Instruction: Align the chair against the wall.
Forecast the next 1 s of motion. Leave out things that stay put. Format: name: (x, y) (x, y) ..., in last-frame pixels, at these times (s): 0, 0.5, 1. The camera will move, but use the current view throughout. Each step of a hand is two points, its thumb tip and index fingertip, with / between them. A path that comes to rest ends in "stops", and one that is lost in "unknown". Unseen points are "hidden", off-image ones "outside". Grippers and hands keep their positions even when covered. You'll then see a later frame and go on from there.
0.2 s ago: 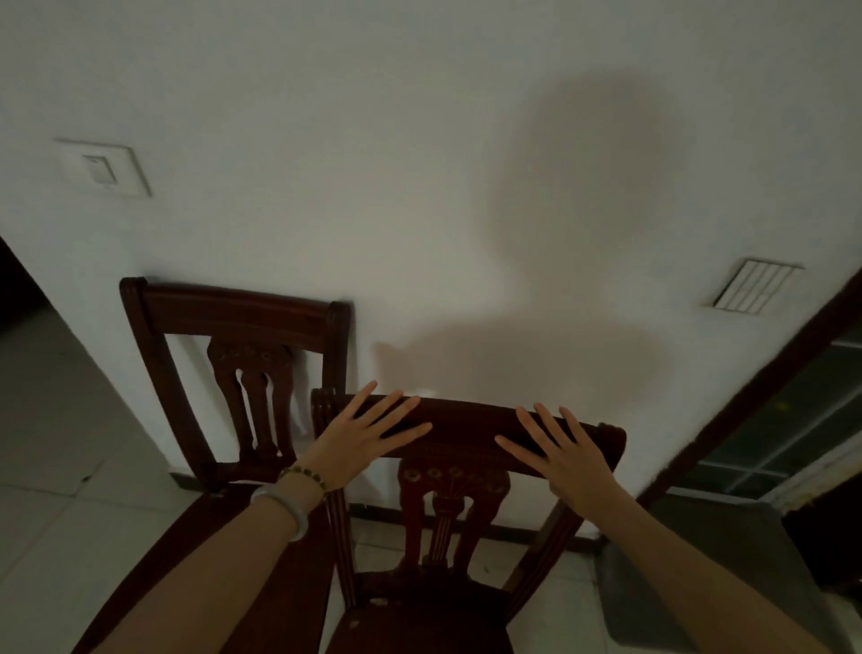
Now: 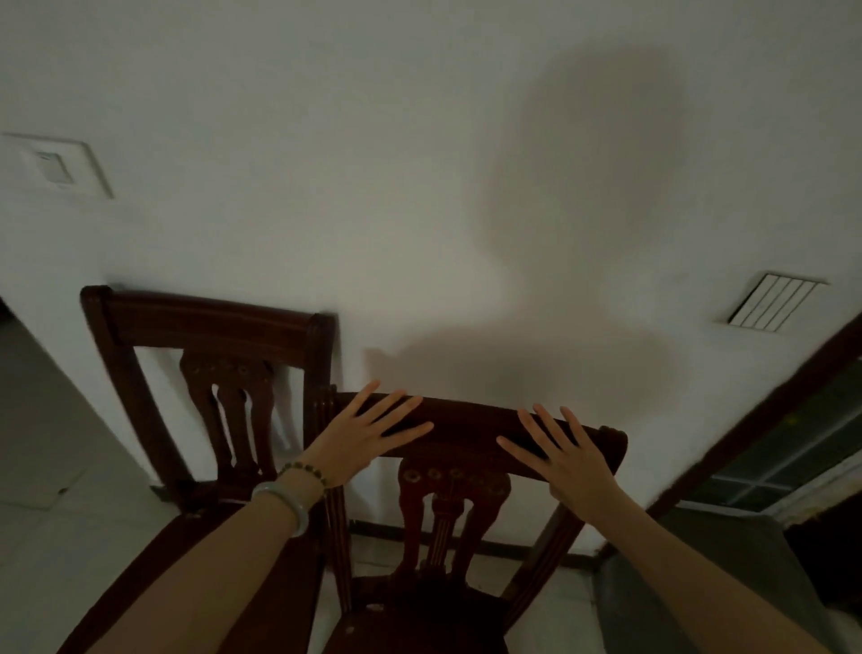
dark wooden chair: (447, 510) (456, 439) (458, 430)
left hand: (353, 449)/(422, 416) (374, 394)/(433, 362) (400, 396)/(439, 352)
right hand: (578, 489)/(510, 434) (558, 426)/(505, 376) (543, 416)/(504, 369)

